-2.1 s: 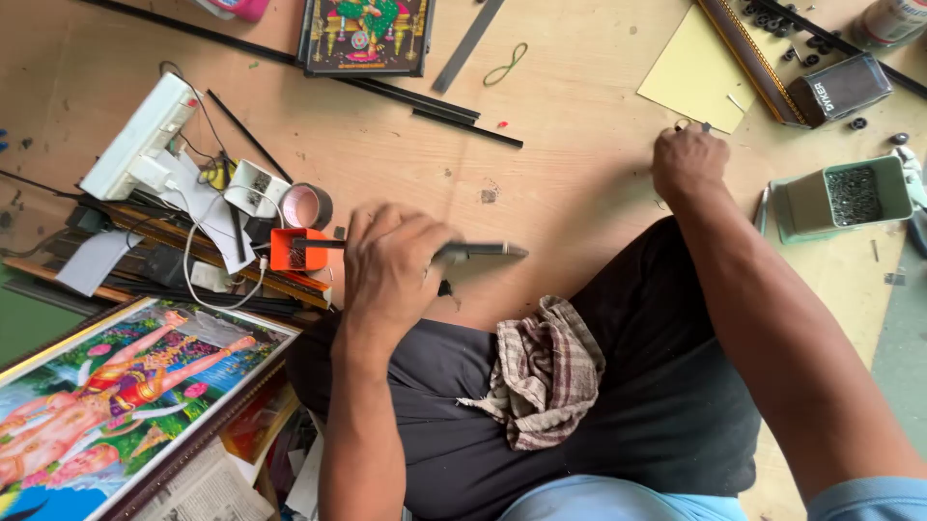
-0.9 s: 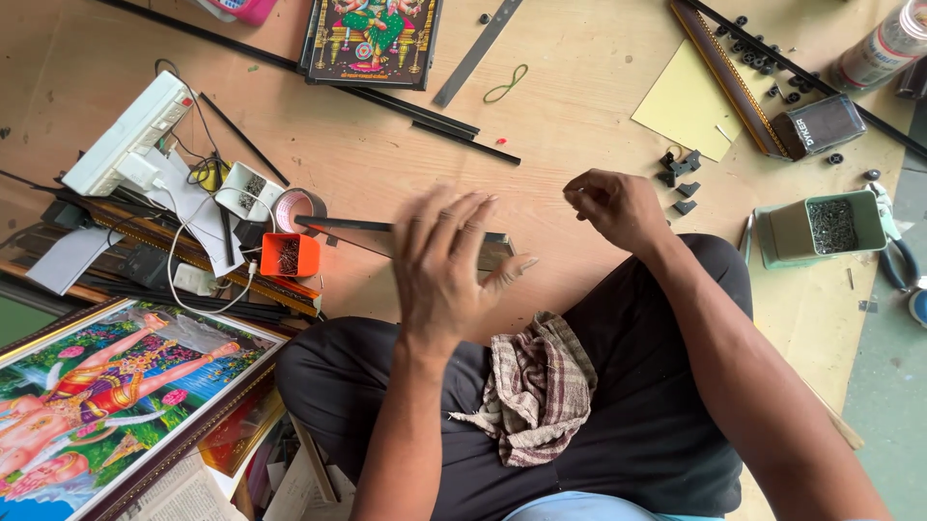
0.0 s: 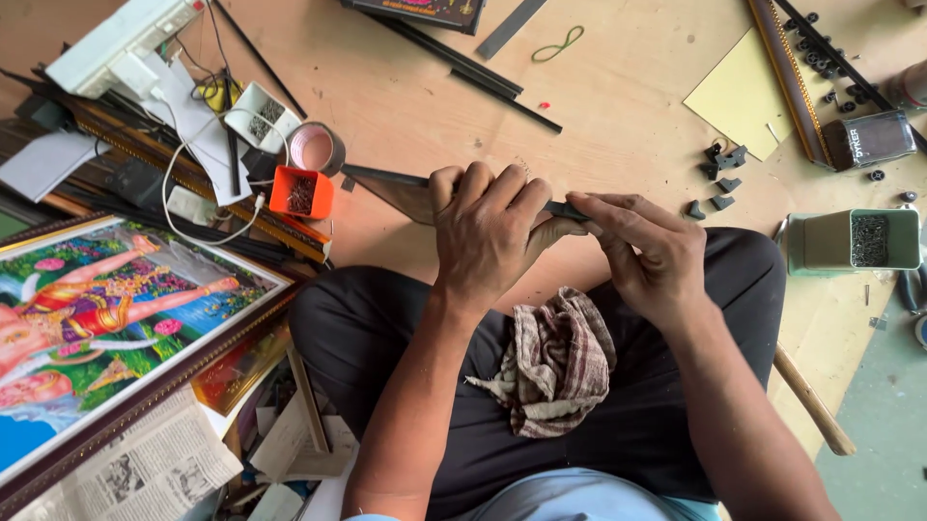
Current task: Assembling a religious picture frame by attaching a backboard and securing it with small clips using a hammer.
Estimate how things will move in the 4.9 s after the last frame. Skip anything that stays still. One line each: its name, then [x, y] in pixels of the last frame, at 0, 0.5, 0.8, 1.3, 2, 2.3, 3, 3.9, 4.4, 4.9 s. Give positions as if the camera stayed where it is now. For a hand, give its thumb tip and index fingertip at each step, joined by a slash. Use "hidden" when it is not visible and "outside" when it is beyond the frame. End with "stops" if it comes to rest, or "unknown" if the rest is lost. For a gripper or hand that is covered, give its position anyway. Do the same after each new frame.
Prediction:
small black corner clip: [569, 211] [572, 212] [575, 213] [572, 216] [572, 218] [574, 217] [568, 216] [548, 222] [550, 218] [565, 216]
left hand: [585, 222]/[535, 203] [585, 241]/[571, 169] [580, 228]/[573, 193] [574, 231]/[569, 202] [574, 231]/[566, 200] [576, 233]/[566, 200] [586, 243]/[561, 197] [569, 225]/[546, 208] [572, 224]/[549, 206] [579, 229]/[547, 209]
right hand: [597, 215]/[582, 191] [597, 242]/[608, 178] [870, 230]/[886, 204] [857, 254]/[872, 247] [884, 271]/[887, 271] [913, 269]/[909, 251] [686, 212]/[694, 222] [563, 219]/[570, 209] [565, 218]/[570, 207] [693, 220]/[687, 219]

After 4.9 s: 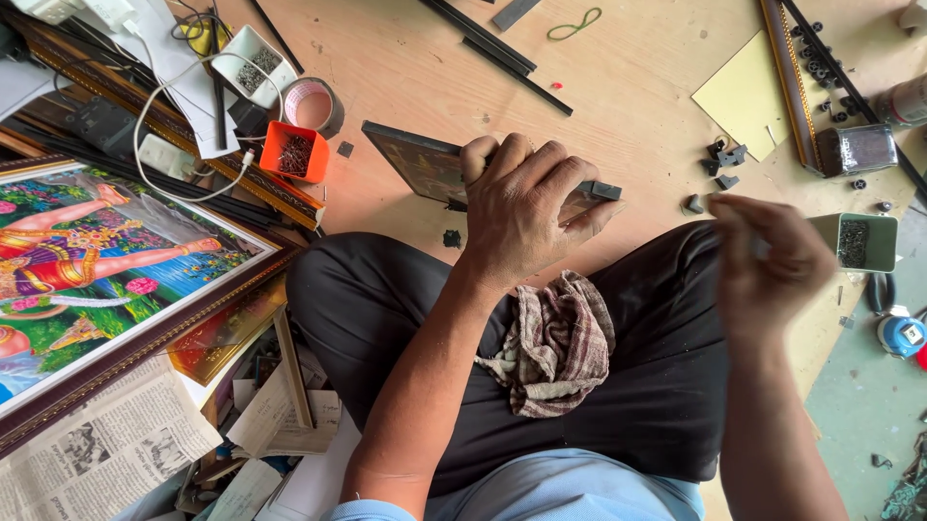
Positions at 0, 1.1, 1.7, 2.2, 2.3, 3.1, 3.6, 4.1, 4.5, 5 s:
black-edged picture frame: [485, 174] [479, 175] [480, 179] [483, 179] [485, 155] [490, 184] [623, 203] [645, 203] stops
wooden-handled hammer: hidden [899, 271] [847, 241] [772, 230] [774, 251] [785, 370] [759, 392] stops
small black corner clip: [607, 191] [602, 189] [605, 191] [611, 195] [613, 170] [609, 201] [492, 216] [518, 220] stops
left hand: [621, 206]/[589, 182] [619, 204]/[581, 184] [619, 203]/[583, 180] [627, 199]/[589, 172] [629, 190]/[591, 161] [607, 211]/[590, 182] [510, 217]/[499, 205] [530, 224]/[525, 209] stops
right hand: [724, 210]/[720, 209] [855, 304]/[866, 294] [818, 281]/[821, 244] [846, 296]/[839, 267] [905, 329]/[898, 325] [784, 373]/[801, 370] [890, 271]/[887, 271] [838, 259]/[847, 256] [867, 272]/[873, 269] [888, 254]/[888, 249]

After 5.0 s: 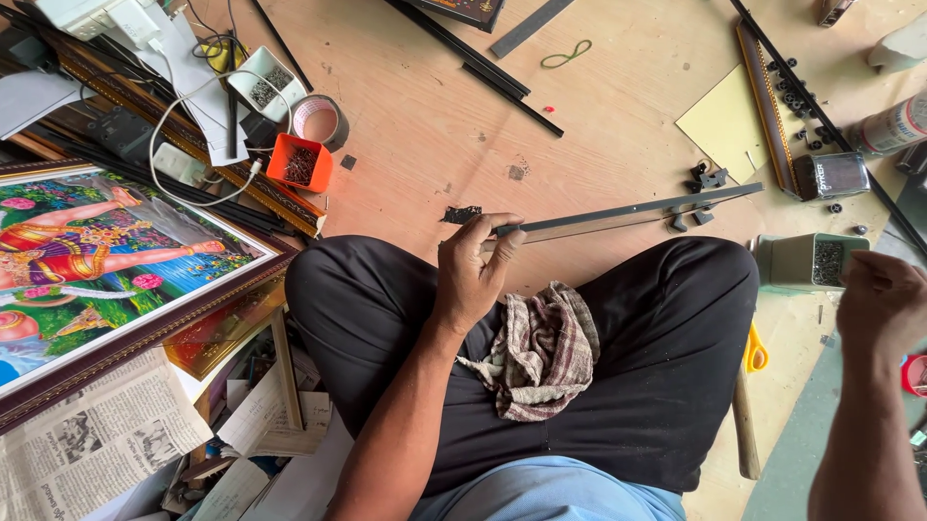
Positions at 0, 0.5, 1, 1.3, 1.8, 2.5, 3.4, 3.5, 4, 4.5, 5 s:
black-edged picture frame: [623, 216] [614, 213] [604, 214] [610, 209] [622, 203] [624, 205] [622, 209] [623, 210] [616, 211] [617, 204] [623, 204]
wooden-handled hammer: [743, 402] [743, 402] [743, 402] [743, 402] [743, 402] [743, 402] [746, 409] [745, 416] [801, 360] [636, 268] [647, 239]
left hand: [521, 232]/[517, 219] [511, 227]/[508, 213] [497, 230]/[501, 214] [498, 231]/[504, 217] [502, 225]/[503, 214] stops
right hand: [858, 269]/[858, 264] [690, 230]/[693, 235] [515, 218]/[516, 213] [509, 218]/[513, 214] [511, 226]/[506, 212] [563, 250]/[551, 215] [724, 358]/[756, 331] [727, 360]/[754, 331] [796, 340]/[816, 318] [631, 275]/[636, 245] [640, 266]/[632, 232]

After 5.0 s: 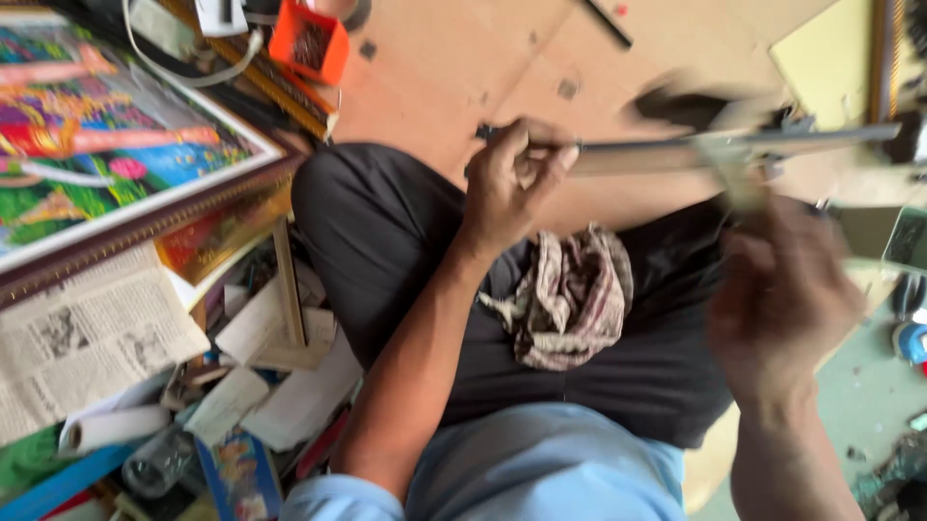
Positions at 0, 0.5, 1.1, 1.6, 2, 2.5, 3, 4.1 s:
black-edged picture frame: [721, 148] [724, 149] [720, 144] [705, 127] [697, 137] [698, 127] stops
wooden-handled hammer: [746, 195] [835, 255] [607, 348] stops
small black corner clip: hidden [572, 143] [567, 136] [568, 138] [553, 133] [544, 126] stops
left hand: [568, 150]/[566, 139] [571, 150]/[571, 131] [567, 144]/[567, 126] [568, 147]/[569, 128] [556, 140]/[557, 117] [548, 136]/[546, 114] stops
right hand: [729, 228]/[735, 184] [741, 269]/[754, 243] [645, 242]/[647, 239] [644, 209]/[649, 201] [627, 214]/[643, 197] [628, 206]/[630, 199] [647, 189]/[645, 185] [626, 200]/[625, 194]

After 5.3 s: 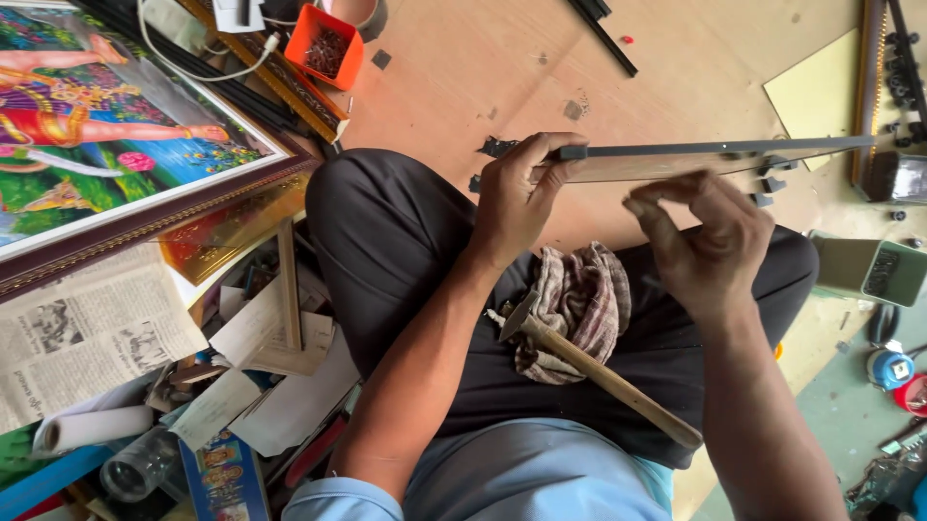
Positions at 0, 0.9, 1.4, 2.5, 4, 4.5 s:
black-edged picture frame: [710, 158] [721, 144] [718, 157] [729, 162] [717, 159] [719, 159]
wooden-handled hammer: [597, 372] [597, 372] [597, 372] [690, 264] [697, 207] [710, 207]
right hand: [629, 200]/[640, 197] [576, 151]/[585, 137] [594, 187]/[583, 151] [681, 281]/[694, 237] [694, 217]/[707, 178] [720, 228]/[735, 184]

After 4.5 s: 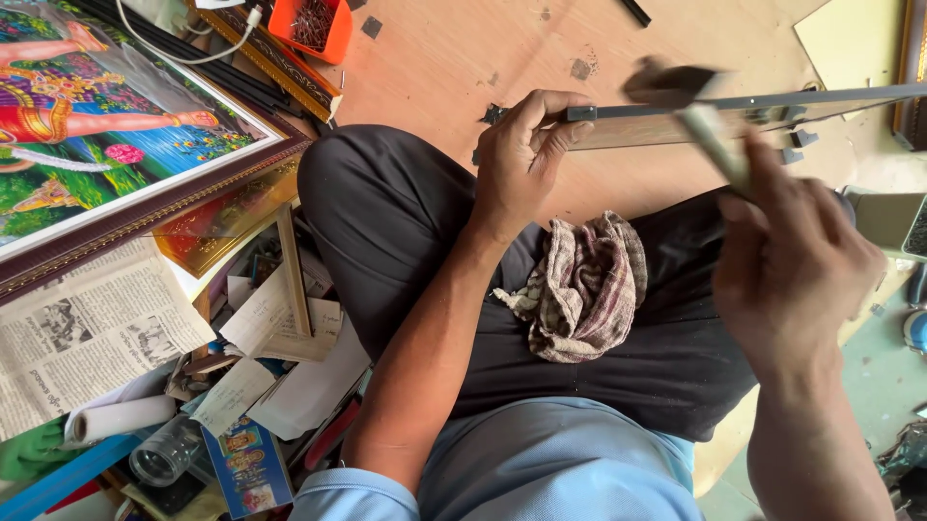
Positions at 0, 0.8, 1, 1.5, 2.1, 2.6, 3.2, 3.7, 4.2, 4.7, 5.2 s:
black-edged picture frame: [746, 114] [751, 111] [747, 118] [748, 123] [704, 123] [520, 94] [536, 95] [542, 89] stops
wooden-handled hammer: [736, 171] [738, 175] [789, 189] [624, 343] [638, 353] stops
small black corner clip: [581, 113] [582, 115] [582, 115] hidden hidden [379, 9] [401, 12] outside stops
small black corner clip: hidden hidden hidden hidden hidden hidden hidden hidden [798, 74] [748, 100] [718, 126]
left hand: [585, 121]/[584, 104] [586, 120]/[580, 104] [590, 119]/[586, 106] [588, 117]/[585, 119] [558, 105]/[562, 98] [672, 167]/[638, 107] [706, 161]/[650, 146] [708, 188]/[698, 137] [706, 197]/[678, 124] [695, 173]/[651, 137] [690, 175]/[648, 141]
right hand: [748, 194]/[766, 143] [715, 190]/[732, 126] [741, 212]/[766, 160] [594, 347]/[609, 326] [784, 137]/[820, 108] [626, 181]/[634, 155] [806, 109]/[811, 92] [805, 96]/[824, 77] [799, 70]/[804, 71] [758, 105]/[766, 77] [729, 133]/[721, 115]

